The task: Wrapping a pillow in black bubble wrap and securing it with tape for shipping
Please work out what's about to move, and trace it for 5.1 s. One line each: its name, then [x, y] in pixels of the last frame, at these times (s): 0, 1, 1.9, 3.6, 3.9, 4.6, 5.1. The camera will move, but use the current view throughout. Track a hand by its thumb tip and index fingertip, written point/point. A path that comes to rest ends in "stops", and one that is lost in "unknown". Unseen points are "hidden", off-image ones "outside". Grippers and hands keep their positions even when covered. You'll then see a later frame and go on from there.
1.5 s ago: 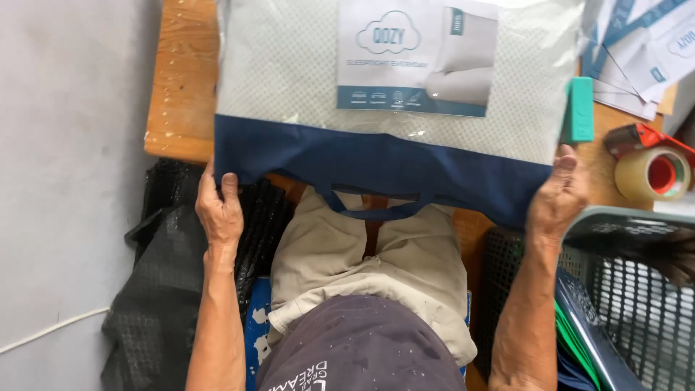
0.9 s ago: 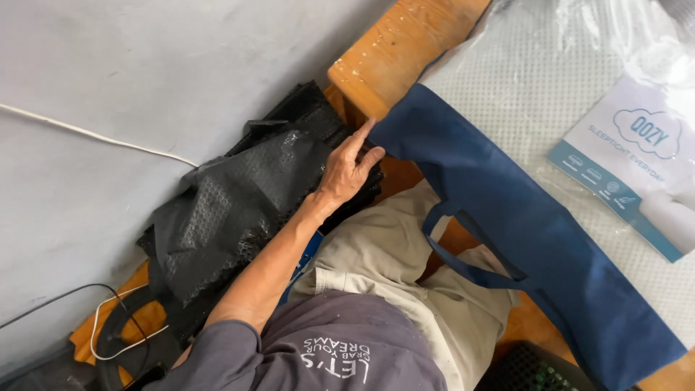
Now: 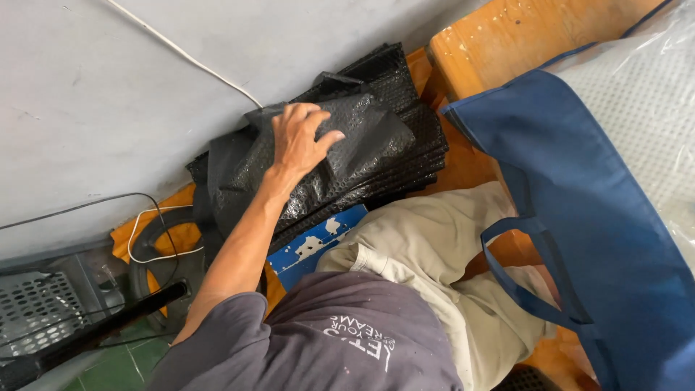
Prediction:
black bubble wrap sheet: [315, 152] [412, 217] [491, 245] [442, 266] [636, 250] [687, 289] outside
left hand: [345, 138]/[332, 116] [410, 224]/[403, 199] [430, 243]/[430, 194] [348, 226]/[340, 200] [423, 89]/[419, 58] [660, 35]/outside [607, 66]/[603, 54]
right hand: [478, 112]/[484, 92] [447, 278]/[457, 262] [516, 319]/[540, 303] [604, 390]/[640, 359] unknown

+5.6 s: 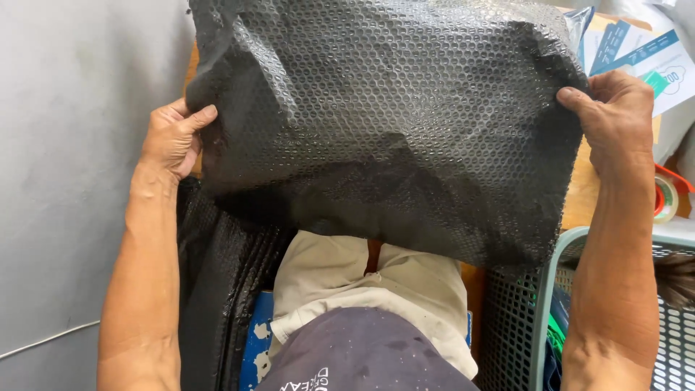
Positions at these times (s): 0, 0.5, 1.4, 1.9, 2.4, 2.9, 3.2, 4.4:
black bubble wrap sheet: [386, 130] [389, 131] [399, 125] [404, 103] [411, 75] [432, 88] [440, 29] outside
left hand: [212, 113]/[213, 94] [206, 106]/[212, 104] [182, 11]/[183, 8] unknown
right hand: [568, 93]/[582, 88] [580, 96]/[583, 91] [649, 4]/[651, 6] unknown

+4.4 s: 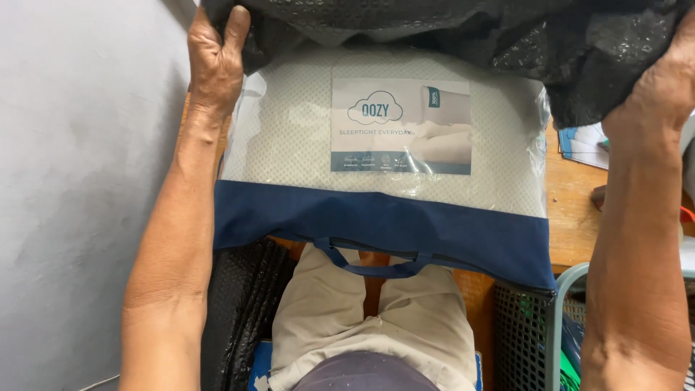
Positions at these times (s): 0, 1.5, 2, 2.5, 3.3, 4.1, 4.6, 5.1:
black bubble wrap sheet: [445, 33] [415, 9] [422, 50] [418, 81] [416, 82] [399, 87] [399, 85] [402, 81]
right hand: [691, 8]/outside outside outside [559, 91]/[569, 85] [570, 111]/[579, 95] [564, 133]/[564, 129] [560, 131]/[559, 133] [550, 131]/[547, 142]

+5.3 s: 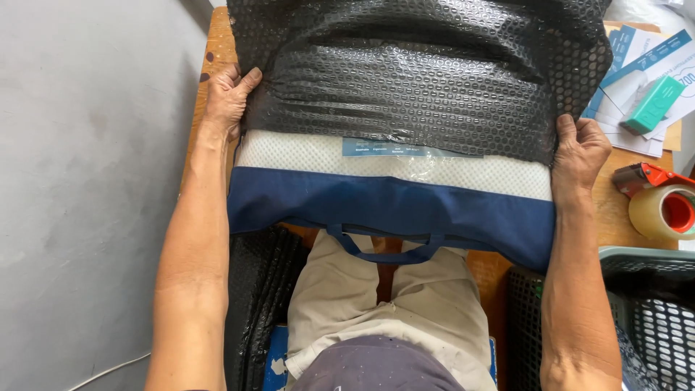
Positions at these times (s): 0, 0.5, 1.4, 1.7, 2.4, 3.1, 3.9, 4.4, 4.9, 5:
black bubble wrap sheet: [413, 71] [415, 70] [411, 71] [411, 71] [411, 71] [415, 75] [414, 77] [406, 84] stops
left hand: [259, 74]/[260, 69] [255, 73]/[255, 71] [382, 99]/[377, 52] [407, 130]/[405, 82] [332, 100]/[310, 70] [246, 107]/[235, 99] [247, 108]/[238, 104] [224, 108]/[210, 103] [425, 131]/[417, 83] [426, 133]/[416, 84]
right hand: [564, 119]/[562, 128] [421, 126]/[426, 88] [379, 143]/[382, 104] [421, 139]/[443, 93] [504, 127]/[542, 103] [556, 138]/[565, 126] [512, 113]/[535, 80] [406, 134]/[420, 98] [428, 140]/[451, 100] [477, 142]/[501, 105]

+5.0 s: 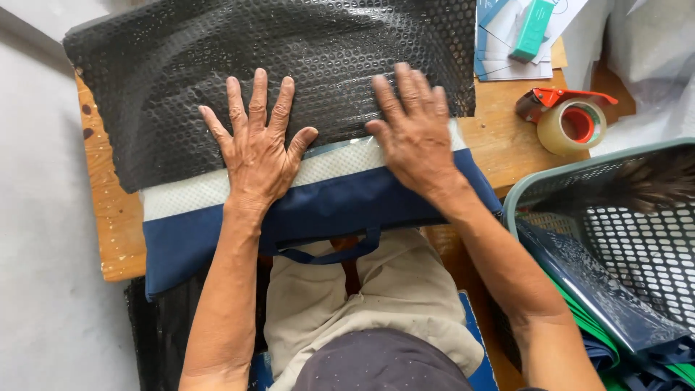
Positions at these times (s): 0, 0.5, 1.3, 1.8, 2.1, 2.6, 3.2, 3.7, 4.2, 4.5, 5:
red tape dispenser with roll: [567, 119] [560, 118] [514, 178] [429, 237] [403, 257] [360, 272] [362, 233] [369, 225] [356, 210] [348, 179] [350, 113]
strip of clear tape: hidden hidden hidden hidden hidden hidden [308, 186] [300, 174] [311, 174] hidden hidden
left hand: [316, 132]/[289, 83] [315, 131]/[288, 83] [313, 141]/[285, 92] [342, 230]/[365, 213] [348, 249]/[346, 224] [310, 253]/[301, 226] [296, 179]/[284, 151] [267, 152]/[253, 126] [294, 172]/[283, 145] [328, 185]/[318, 156] [288, 150]/[268, 138]
right hand: [372, 122]/[381, 78] [572, 121]/[587, 92] [534, 194]/[563, 171] [437, 245]/[466, 237] [412, 265]/[423, 251] [378, 297]/[357, 259] [382, 265]/[359, 215] [389, 253]/[364, 206] [386, 237]/[347, 192] [368, 200]/[339, 164] [396, 104]/[340, 57]

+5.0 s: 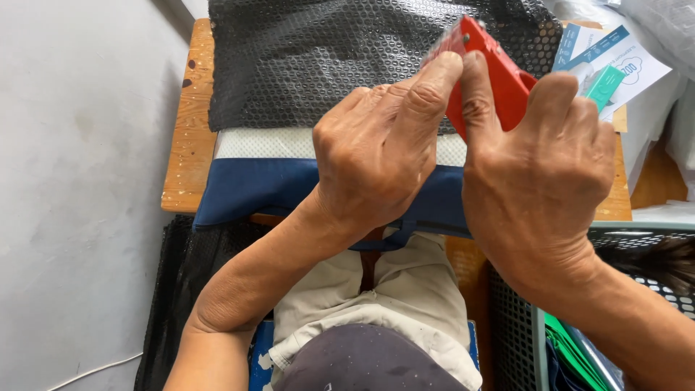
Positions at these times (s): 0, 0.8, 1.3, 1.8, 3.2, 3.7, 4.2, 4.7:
red tape dispenser with roll: [483, 76] [596, 168] [568, 175] stops
strip of clear tape: hidden [391, 116] [425, 149] [418, 177] [370, 134] [368, 143] [370, 136] [371, 135]
left hand: [432, 86]/[450, 53] [366, 111]/[346, 77] [382, 131]/[381, 112] [369, 176]/[371, 151] [372, 118]/[372, 107] [372, 118]/[373, 107] [366, 108]/[372, 105] [381, 149]/[375, 109]
right hand: [513, 86]/[491, 33] [604, 183]/[617, 152] [559, 149]/[564, 140] [422, 195]/[427, 195] [378, 154]/[388, 142] [381, 145]/[384, 137] [380, 138]/[385, 135] [380, 139]/[385, 134]

